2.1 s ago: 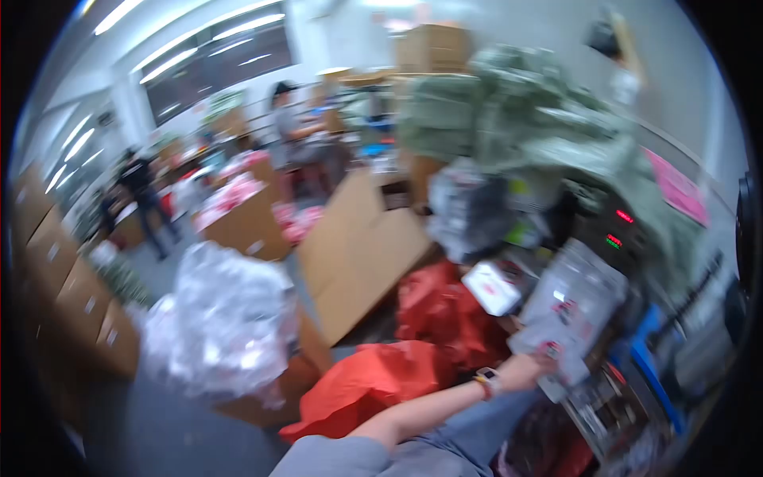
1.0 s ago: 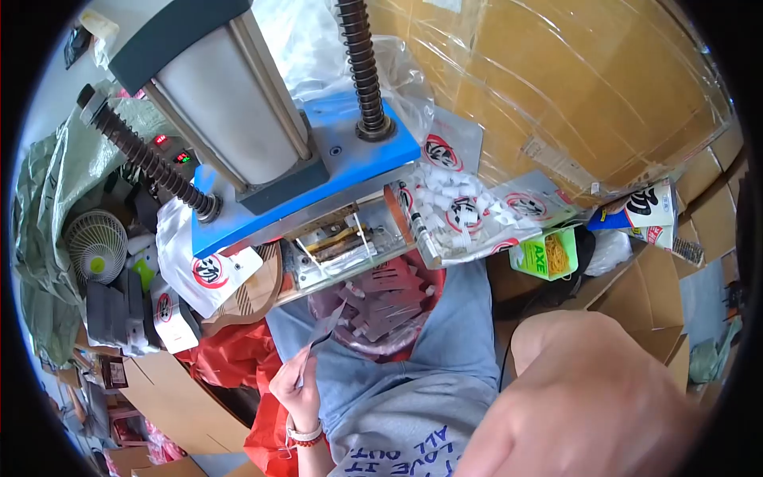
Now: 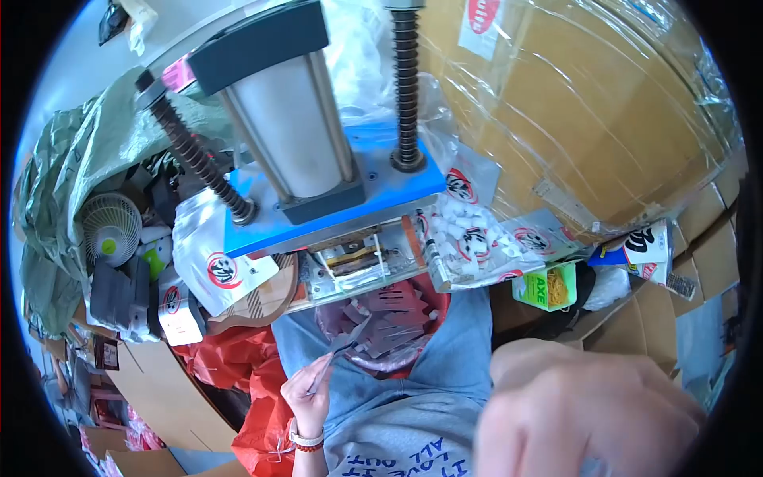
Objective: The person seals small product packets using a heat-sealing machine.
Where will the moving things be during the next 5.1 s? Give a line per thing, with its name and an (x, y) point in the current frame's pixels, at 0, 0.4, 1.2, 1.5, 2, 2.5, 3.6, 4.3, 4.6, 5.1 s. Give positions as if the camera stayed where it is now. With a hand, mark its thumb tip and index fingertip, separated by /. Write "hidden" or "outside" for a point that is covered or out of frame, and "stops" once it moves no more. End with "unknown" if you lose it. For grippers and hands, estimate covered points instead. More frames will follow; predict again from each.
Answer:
silver printed pouch: (346, 340) (334, 338) (304, 333) (321, 350) (372, 363) (363, 359) (358, 342) (357, 297) stops
silver printed pouch: (224, 265) (224, 265) (224, 265) (224, 265) (224, 265) (224, 265) (224, 265) (224, 265) (256, 304) (321, 361)
white plastic spout: hidden hidden (415, 361) (409, 353) (402, 342) (381, 335) (347, 301) (340, 281) (336, 270) (329, 247)
white plastic spout: hidden hidden hidden hidden hidden hidden hidden hidden (469, 291) (379, 398)
left hand: (329, 370)/(326, 359) (339, 372)/(333, 356) (316, 364)/(319, 346) (331, 374)/(337, 359) (379, 376)/(379, 367) (367, 375)/(366, 367) (355, 349)/(361, 353) (319, 286)/(309, 278) (272, 329)/(263, 303) (337, 386)/(343, 374)

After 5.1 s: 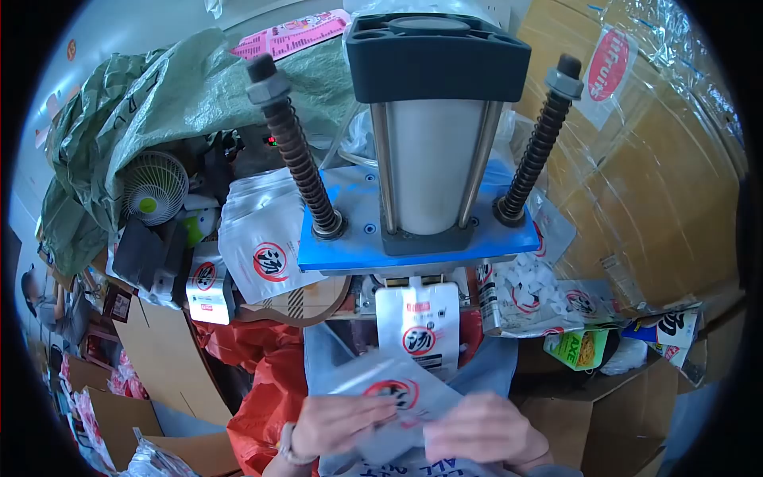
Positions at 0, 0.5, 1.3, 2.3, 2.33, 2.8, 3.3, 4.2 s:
silver printed pouch: (391, 399) (418, 330) (420, 335) hidden hidden hidden hidden hidden
silver printed pouch: (271, 256) (271, 256) (339, 344) (416, 340) (416, 340) (416, 340) (416, 340) hidden
silver printed pouch: hidden hidden (269, 258) (261, 254) (264, 258) (347, 355) (411, 402) (415, 326)
silver printed pouch: hidden hidden hidden hidden hidden (270, 256) (270, 256) (302, 312)
white plastic spout: hidden hidden hidden hidden hidden (514, 377) (446, 407) hidden
left hand: (380, 413)/(391, 403) (403, 319)/(409, 322) (328, 371)/(340, 356) (335, 306)/(295, 265) (331, 315)/(297, 272) (333, 385)/(345, 365) (394, 406)/(408, 394) (314, 336)/(310, 313)
right hand: (438, 441)/(425, 431) (515, 313)/(524, 289) (447, 404)/(469, 369) (517, 329)/(514, 314) (518, 329)/(515, 313) (526, 380)/(516, 361) (426, 421)/(448, 384) (484, 353)/(505, 329)

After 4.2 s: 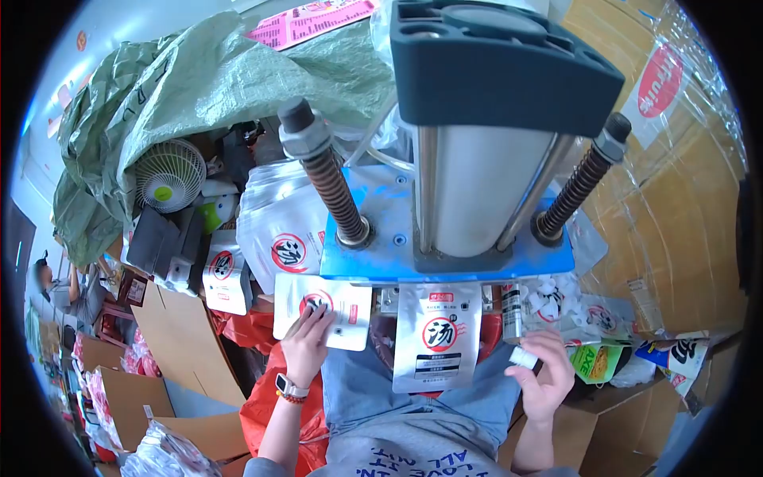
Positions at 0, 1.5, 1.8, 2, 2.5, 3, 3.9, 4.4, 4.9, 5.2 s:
silver printed pouch: (322, 310) (440, 337) (440, 337) (440, 337) hidden hidden hidden hidden hidden hidden
silver printed pouch: (288, 247) (333, 315) (378, 352) (384, 360) (438, 359) (437, 337) hidden hidden hidden hidden
silver printed pouch: hidden (290, 252) (290, 252) (290, 252) (290, 252) (291, 255) (445, 371) (442, 345) (442, 345) hidden
silver printed pouch: hidden hidden hidden hidden hidden hidden (290, 253) (290, 254) (376, 387) (441, 376)
white plastic spout: hidden hidden hidden (503, 395) (447, 302) hidden hidden hidden hidden hidden
white plastic spout: hidden hidden hidden hidden hidden (536, 338) (449, 298) hidden hidden hidden
white plastic spout: hidden hidden hidden hidden hidden hidden hidden (531, 339) (490, 348) (456, 353)
left hand: (332, 333)/(330, 310) (330, 338)/(336, 322) (369, 376)/(381, 362) (377, 385)/(393, 373) (435, 352)/(439, 347) (343, 300)/(317, 263) (429, 348)/(434, 349) (351, 298)/(322, 266) (364, 396)/(385, 388) (420, 385)/(426, 375)
right hand: (504, 368)/(528, 347) (530, 310)/(537, 308) (537, 317)/(541, 301) (499, 400)/(511, 385) (509, 370)/(536, 332) (530, 347)/(534, 332) (509, 376)/(545, 334) (524, 346)/(529, 334) (430, 429)/(436, 421) (455, 408)/(485, 365)

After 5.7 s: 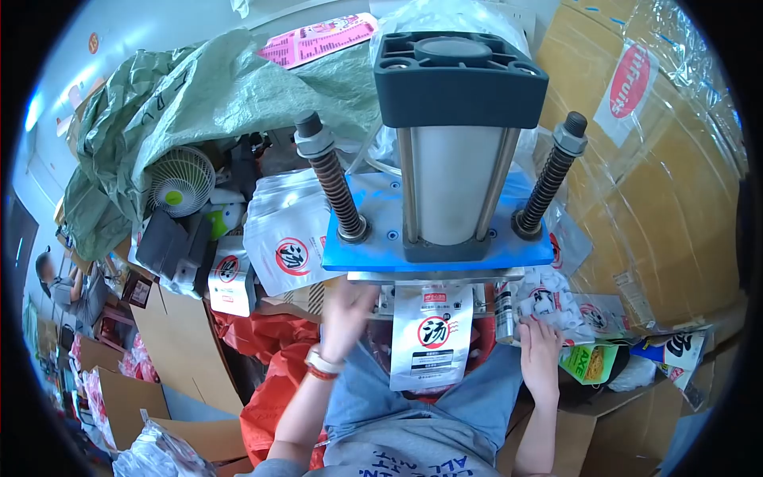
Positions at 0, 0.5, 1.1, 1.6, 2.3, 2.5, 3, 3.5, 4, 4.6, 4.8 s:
silver printed pouch: (293, 252) (341, 332) (430, 348) (432, 339) (432, 339) hidden hidden hidden hidden hidden hidden
silver printed pouch: hidden (293, 253) (293, 253) (307, 270) (414, 397) (431, 353) (431, 333) (431, 333) hidden hidden hidden
silver printed pouch: hidden hidden hidden hidden (293, 254) (293, 254) (299, 262) (380, 382) (431, 338) stops
silver printed pouch: hidden hidden hidden hidden hidden hidden hidden (292, 253) (292, 253) (327, 315) (367, 354)
white plastic spout: hidden (501, 378) (436, 286) (435, 296) (433, 311) hidden hidden hidden hidden hidden hidden
white plastic spout: hidden hidden hidden (527, 335) (456, 301) (435, 290) hidden hidden hidden hidden hidden
white plastic spout: hidden hidden hidden hidden hidden hidden hidden hidden hidden (541, 330) (506, 315)
left hand: (377, 296)/(366, 281) (334, 352)/(345, 337) (425, 338)/(428, 334) (343, 309)/(323, 274) (405, 398)/(416, 389) (426, 345)/(429, 341) (339, 304)/(318, 266) (374, 391)/(388, 379) (428, 321)/(433, 315) (327, 334)/(331, 323) (360, 370)/(367, 358)
right hand: (523, 331)/(524, 321) (486, 374)/(505, 355) (517, 349)/(541, 311) (524, 342)/(529, 326) (433, 416)/(447, 375) (505, 365)/(537, 321) (524, 350)/(530, 333) (417, 432)/(425, 410) (525, 312)/(535, 291) (533, 339)/(548, 320) (444, 403)/(447, 394)

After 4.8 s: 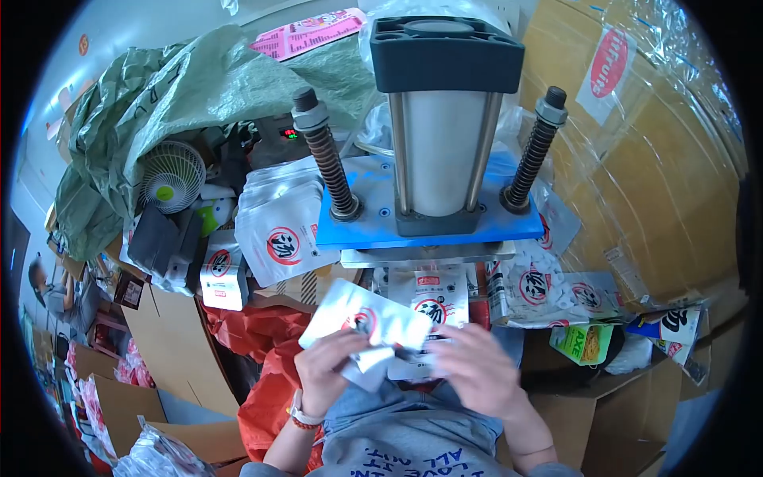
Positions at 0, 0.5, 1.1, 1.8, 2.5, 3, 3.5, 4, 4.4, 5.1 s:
silver printed pouch: (364, 329) (424, 320) hidden hidden hidden hidden hidden hidden hidden hidden
silver printed pouch: (285, 241) (285, 241) (283, 275) (383, 343) (416, 331) hidden hidden hidden hidden hidden
silver printed pouch: hidden hidden (282, 235) (282, 235) (282, 235) (292, 269) (304, 303) (380, 354) (436, 355) (429, 365)
white plastic spout: (500, 292) (425, 264) hidden hidden hidden hidden hidden hidden hidden hidden
white plastic spout: hidden hidden hidden hidden hidden hidden hidden hidden (459, 342) (403, 341)
left hand: (356, 354)/(363, 341) (417, 314)/(423, 314) (331, 315)/(319, 282) (369, 369)/(381, 360) (404, 299)/(401, 296) unknown
right hand: (444, 380)/(447, 369) (519, 310)/(534, 271) (519, 291)/(525, 274) (453, 385)/(443, 380) (512, 286)/(505, 265) unknown

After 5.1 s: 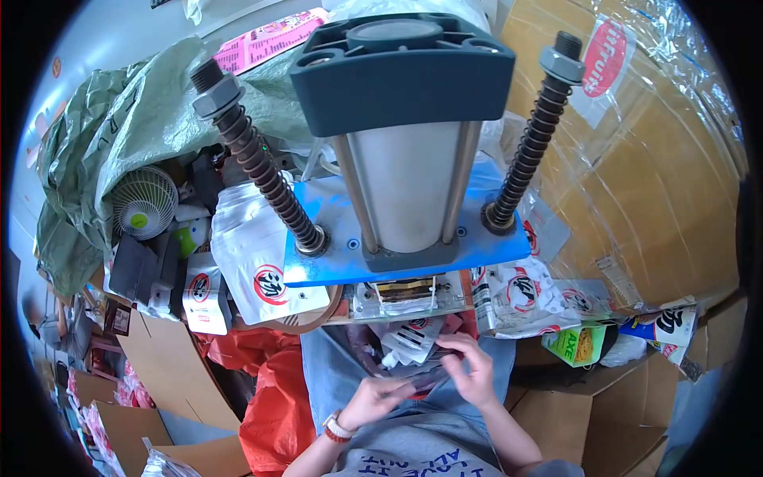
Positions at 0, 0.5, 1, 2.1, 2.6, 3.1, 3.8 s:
silver printed pouch: (417, 383) (414, 427) (355, 390) (410, 351) (408, 337) (408, 337) hidden
silver printed pouch: (272, 279) (272, 279) (272, 279) (272, 279) (276, 289) (376, 392) (412, 337)
white plastic spout: (390, 359) hidden hidden (404, 287) hidden hidden hidden
left hand: (409, 394)/(411, 391) (411, 435)/(417, 426) (356, 391)/(369, 391) (400, 344)/(406, 342) (324, 323)/(291, 287) (362, 408)/(380, 398) (387, 317)/(377, 303)
right hand: (443, 358)/(438, 341) (368, 342)/(377, 324) (380, 345)/(384, 339) (507, 344)/(529, 307) (504, 341)/(511, 327) (412, 442)/(413, 423) (486, 322)/(495, 305)

